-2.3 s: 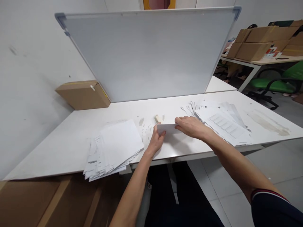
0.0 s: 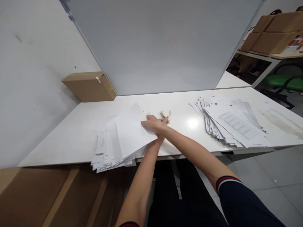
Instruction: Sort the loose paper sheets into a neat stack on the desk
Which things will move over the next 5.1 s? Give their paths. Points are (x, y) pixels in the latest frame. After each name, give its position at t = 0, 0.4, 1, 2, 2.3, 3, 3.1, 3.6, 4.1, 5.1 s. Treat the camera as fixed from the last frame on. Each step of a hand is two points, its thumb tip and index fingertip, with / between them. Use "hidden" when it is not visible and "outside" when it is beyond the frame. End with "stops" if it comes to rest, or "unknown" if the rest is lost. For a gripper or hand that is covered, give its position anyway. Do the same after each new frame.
paper sheet with printed table: (233, 123) (233, 123) (239, 122) (175, 123) (173, 119) hidden hidden hidden hidden hidden
blank white paper sheet: hidden hidden hidden (224, 107) (223, 142) (174, 127) (175, 127) (186, 121) (175, 126) (175, 118)

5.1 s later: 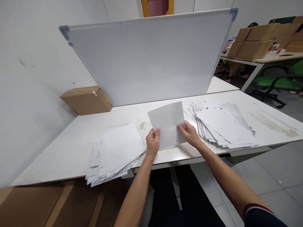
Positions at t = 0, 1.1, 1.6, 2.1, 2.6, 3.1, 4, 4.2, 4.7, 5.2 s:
blank white paper sheet: (168, 125) (180, 139) (138, 140) (123, 144) stops
paper sheet with dense printed grid: (223, 125) (223, 125) (223, 125) (223, 125) (225, 124) (184, 117) (171, 132) (171, 131) (165, 132) hidden
blank white paper sheet: hidden hidden hidden hidden hidden (224, 124) (226, 125) (224, 123) (195, 121) (170, 132)
left hand: (160, 131)/(160, 135) (156, 134)/(162, 126) unknown
right hand: (179, 126)/(179, 126) (184, 135)/(185, 137) (152, 131)/(153, 132) unknown

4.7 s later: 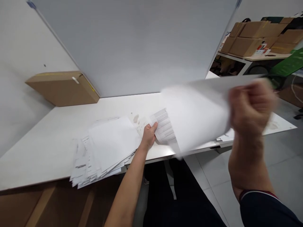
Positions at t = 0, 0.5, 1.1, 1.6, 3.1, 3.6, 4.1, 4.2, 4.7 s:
blank white paper sheet: (199, 115) (168, 127) (167, 119) (174, 116) (176, 132) (160, 120) (113, 142) stops
left hand: (158, 122)/(160, 121) (157, 122)/(159, 126) (161, 125)/(159, 120) (154, 125)/(149, 118) (151, 127)/(157, 119) unknown
right hand: (227, 94)/(222, 93) (174, 109)/(175, 106) (179, 118)/(177, 117) (187, 111)/(185, 113) (179, 127)/(182, 130) (168, 115)/(169, 117) (143, 123)/(143, 123) (168, 115)/(168, 116) (209, 115)/(209, 119)

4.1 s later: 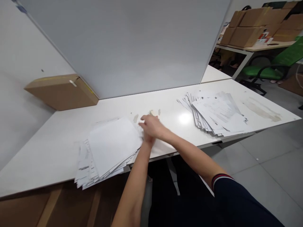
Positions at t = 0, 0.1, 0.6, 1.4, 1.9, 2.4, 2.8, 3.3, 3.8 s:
white paper sheet with faint print: (218, 112) (218, 112) (216, 109) (170, 125) (171, 126) hidden hidden hidden hidden
blank white paper sheet: hidden hidden hidden (217, 109) (215, 91) (167, 124) (163, 124) (161, 114) (168, 123)
left hand: (155, 124)/(158, 118) (154, 125)/(158, 117) (153, 126)/(157, 116) (162, 121)/(161, 121) (160, 121)/(159, 122) (157, 119)/(159, 119) (156, 119)/(157, 117) (155, 120)/(154, 116) (158, 130)/(156, 122)
right hand: (142, 123)/(143, 123) (167, 113)/(167, 115) (209, 111)/(210, 115) (206, 113)/(210, 112) (236, 95)/(226, 98) (180, 114)/(179, 118) (174, 119)/(175, 119) (174, 119)/(172, 118) (184, 117)/(183, 119)

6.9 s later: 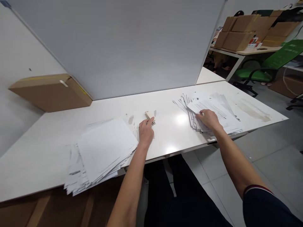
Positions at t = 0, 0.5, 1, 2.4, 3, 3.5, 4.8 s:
paper sheet with printed text: (211, 112) (169, 112) (162, 126) hidden hidden hidden hidden
printed form with round diagram: hidden (212, 113) (211, 113) (159, 121) (156, 113) (165, 124) (172, 130)
left hand: (148, 127)/(153, 118) (156, 123)/(151, 114) (155, 122)/(156, 120) (151, 119)/(152, 118) (148, 121)/(146, 120) (156, 131)/(155, 127) (146, 126)/(151, 118)
right hand: (197, 114)/(200, 114) (184, 114)/(182, 118) (194, 112)/(200, 111) (172, 116)/(170, 115) (173, 115)/(170, 114) (182, 118)/(178, 121) (179, 127)/(180, 129)

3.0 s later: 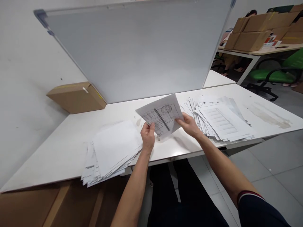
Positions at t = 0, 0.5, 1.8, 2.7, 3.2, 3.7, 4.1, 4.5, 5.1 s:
printed form with round diagram: (161, 116) (169, 127) (177, 132) (176, 132) (147, 131) (117, 143) stops
paper sheet with printed columns: (222, 120) (222, 120) (222, 120) (222, 120) (222, 120) (222, 120) (222, 118) (205, 112) (165, 124)
left hand: (153, 123)/(152, 122) (161, 133)/(160, 129) (152, 127)/(157, 121) (152, 129)/(158, 121) unknown
right hand: (177, 118)/(174, 117) (186, 121)/(182, 124) (184, 130)/(185, 133) (183, 128)/(184, 131) (157, 122)/(158, 126) (152, 122)/(155, 125) (203, 116)/(209, 117) (206, 108)/(205, 110) (180, 114)/(182, 121)

